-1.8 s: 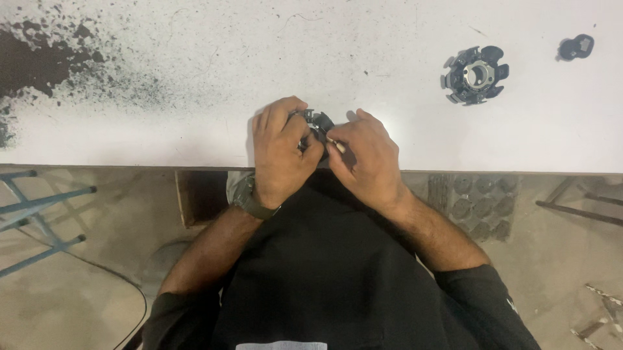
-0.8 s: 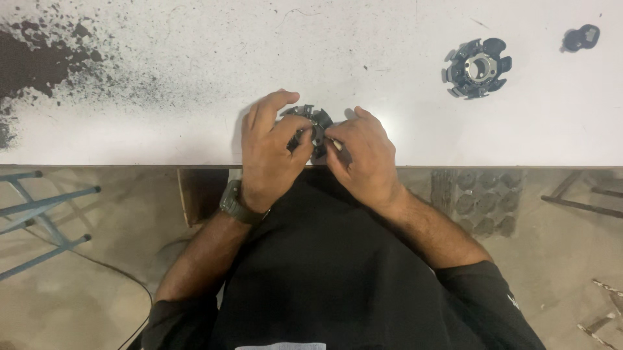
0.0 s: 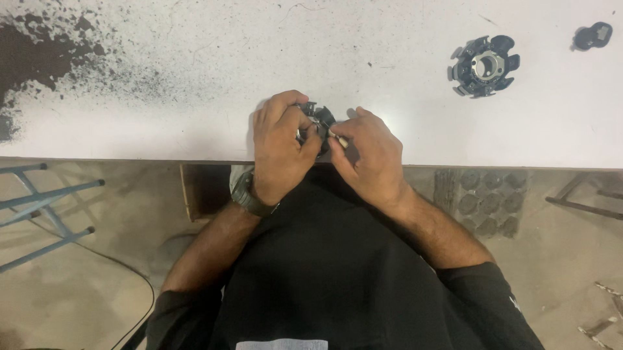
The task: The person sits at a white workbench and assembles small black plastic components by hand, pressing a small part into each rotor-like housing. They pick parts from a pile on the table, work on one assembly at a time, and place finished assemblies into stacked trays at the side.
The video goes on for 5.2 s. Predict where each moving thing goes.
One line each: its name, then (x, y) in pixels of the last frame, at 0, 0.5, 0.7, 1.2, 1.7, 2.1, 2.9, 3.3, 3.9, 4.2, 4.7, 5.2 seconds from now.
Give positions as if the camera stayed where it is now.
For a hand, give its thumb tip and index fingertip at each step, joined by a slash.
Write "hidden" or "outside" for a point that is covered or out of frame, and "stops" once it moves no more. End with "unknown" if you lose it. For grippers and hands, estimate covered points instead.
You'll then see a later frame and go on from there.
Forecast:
small blade with taped handle: (340, 139) (329, 130) (348, 138) (343, 130) (341, 135) (334, 140) (378, 129) (465, 87) (450, 101) (342, 143) (331, 143) (331, 140)
black rotor-like housing with metal hub: (311, 128) (311, 129) (308, 131) (309, 129) (313, 135) (315, 136) (353, 127) (445, 91) stops
black rotor-like housing with metal hub: hidden hidden hidden hidden hidden hidden outside (95, 26) (294, 135) (300, 131) stops
left hand: (311, 129)/(307, 127) (315, 128)/(310, 129) (297, 128)/(286, 118) (304, 125)/(299, 111) (306, 125)/(310, 114) (305, 129)/(306, 116) (285, 130)/(278, 115) (152, 47)/outside (314, 161)/(311, 88) (306, 138)/(302, 120) (304, 133)/(302, 126) (307, 131)/(301, 131)
right hand: (331, 140)/(337, 128) (335, 137)/(332, 130) (341, 134)/(343, 126) (335, 128)/(340, 121) (334, 135)/(337, 125) (328, 140)/(328, 130) (367, 124)/(370, 118) (461, 90)/(472, 86) (446, 107)/(459, 101) (341, 148)/(348, 137) (325, 143)/(326, 131) (326, 141)/(328, 130)

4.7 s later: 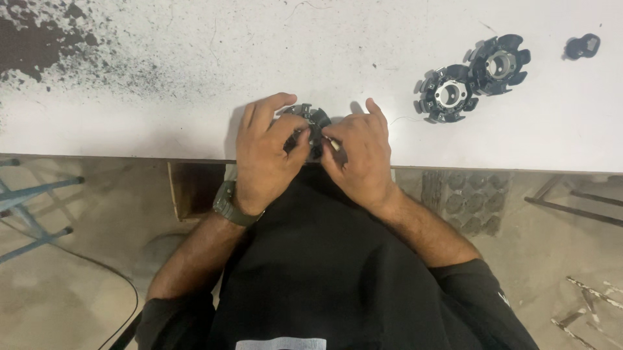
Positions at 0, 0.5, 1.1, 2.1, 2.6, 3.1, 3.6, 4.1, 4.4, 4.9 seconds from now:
small blade with taped handle: (332, 143) (333, 140) (330, 140) (330, 133) (324, 131) (324, 139) (322, 141) (372, 127) (382, 121) (379, 122)
black rotor-like housing with metal hub: (307, 130) (305, 129) (304, 132) (304, 134) (307, 136) (311, 138) (308, 140) (314, 142) (345, 162) (352, 173)
left hand: (305, 133)/(304, 125) (308, 130)/(302, 130) (305, 131)/(301, 129) (305, 126)/(297, 114) (298, 137)/(302, 126) (297, 131)/(297, 122) (296, 140)/(295, 127) (339, 160)/(282, 93) (337, 167)/(324, 163) (336, 178)/(325, 162)
right hand: (325, 143)/(327, 131) (328, 141)/(331, 130) (326, 141)/(323, 130) (325, 133)/(327, 124) (324, 135)/(324, 119) (315, 143)/(319, 129) (319, 142)/(321, 134) (369, 131)/(379, 124) (380, 127)/(390, 117) (375, 129)/(385, 118)

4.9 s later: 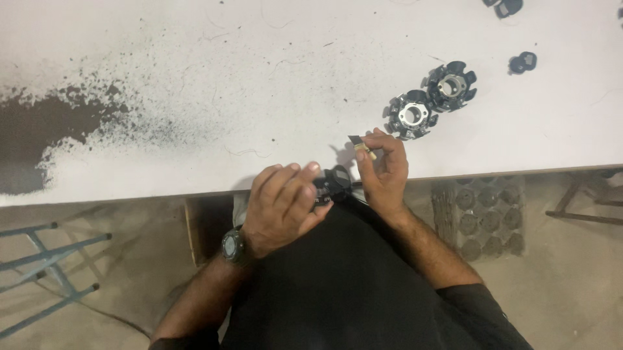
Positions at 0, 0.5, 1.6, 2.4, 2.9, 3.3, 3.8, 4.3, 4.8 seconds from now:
small blade with taped handle: (362, 147) (479, 135) (564, 193) (437, 103) (297, 70) outside (206, 55) (248, 63) (286, 70)
black rotor-like housing with metal hub: (411, 115) (411, 115) outside hidden hidden hidden hidden hidden hidden
black rotor-like housing with metal hub: (451, 86) (451, 86) outside hidden hidden hidden hidden hidden hidden
black rotor-like housing with metal hub: (329, 185) (341, 148) (615, 76) hidden hidden hidden hidden hidden hidden
left hand: (329, 199)/(309, 180) (354, 173)/(348, 114) (571, 121)/(618, 63) (368, 188)/(388, 163) (200, 188)/(184, 165) outside (229, 104)/(225, 63) (289, 124)/(288, 99) (359, 163)/(356, 156)
right hand: (360, 153)/(367, 143) (476, 143)/(488, 139) (561, 198)/(574, 202) (438, 109)/(441, 103) (289, 73)/(290, 55) outside (192, 65)/(193, 51) (220, 111)/(219, 105) (284, 77)/(286, 62)

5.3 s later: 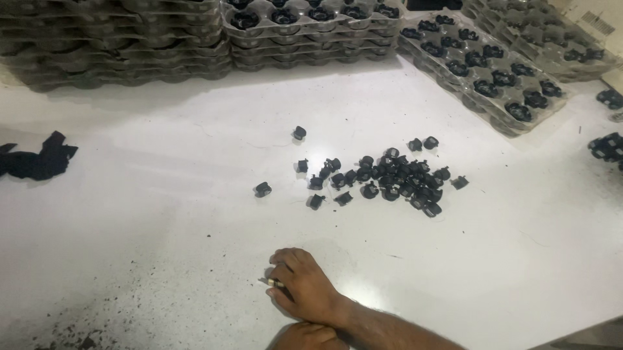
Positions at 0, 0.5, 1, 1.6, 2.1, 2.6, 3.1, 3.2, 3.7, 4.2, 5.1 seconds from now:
left hand: (340, 338)/(331, 346) (333, 329)/(327, 336) (327, 334)/(320, 342) (326, 335)/(318, 344) unknown

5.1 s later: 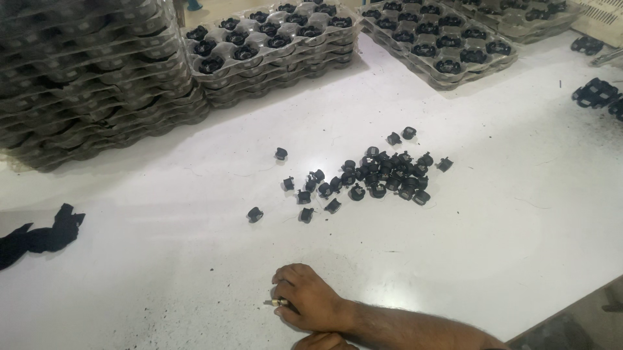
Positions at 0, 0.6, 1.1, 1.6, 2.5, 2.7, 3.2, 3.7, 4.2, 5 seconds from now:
small blade with taped handle: (276, 302) (287, 295) (300, 272) (295, 281) (277, 298) (281, 295) (287, 287) (284, 288) (312, 302) (365, 318)
right hand: (279, 312)/(278, 300) (290, 303)/(288, 290) (297, 280)/(296, 267) (294, 287)/(294, 274) (279, 307)/(277, 295) (283, 306)/(280, 293) (290, 297)/(285, 281) (285, 298)/(282, 282) (317, 310)/(309, 295) (370, 323)/(370, 320)

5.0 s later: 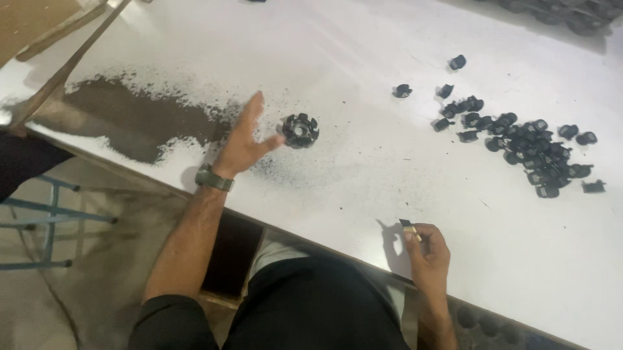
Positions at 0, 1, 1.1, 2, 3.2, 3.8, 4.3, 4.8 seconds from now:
small blade with taped handle: (409, 228) (405, 238) (395, 245) (374, 257) (373, 258) (377, 262) (376, 255) (368, 262)
black rotor-like housing with metal hub: (300, 130) (355, 236) (357, 236) (358, 241) (359, 242) (358, 243) (355, 244) (358, 248)
left hand: (289, 140)/(261, 89) (358, 260)/(364, 216) (361, 259)/(366, 215) (357, 246)/(359, 236) (358, 244)/(358, 239) (353, 237)/(350, 231) stops
right hand: (410, 234)/(411, 233) (401, 245)/(412, 238) (392, 250)/(404, 242) (369, 254)/(376, 248) (368, 253)/(373, 248) (371, 257)/(379, 252) (370, 251)/(376, 244) (360, 259)/(367, 252)

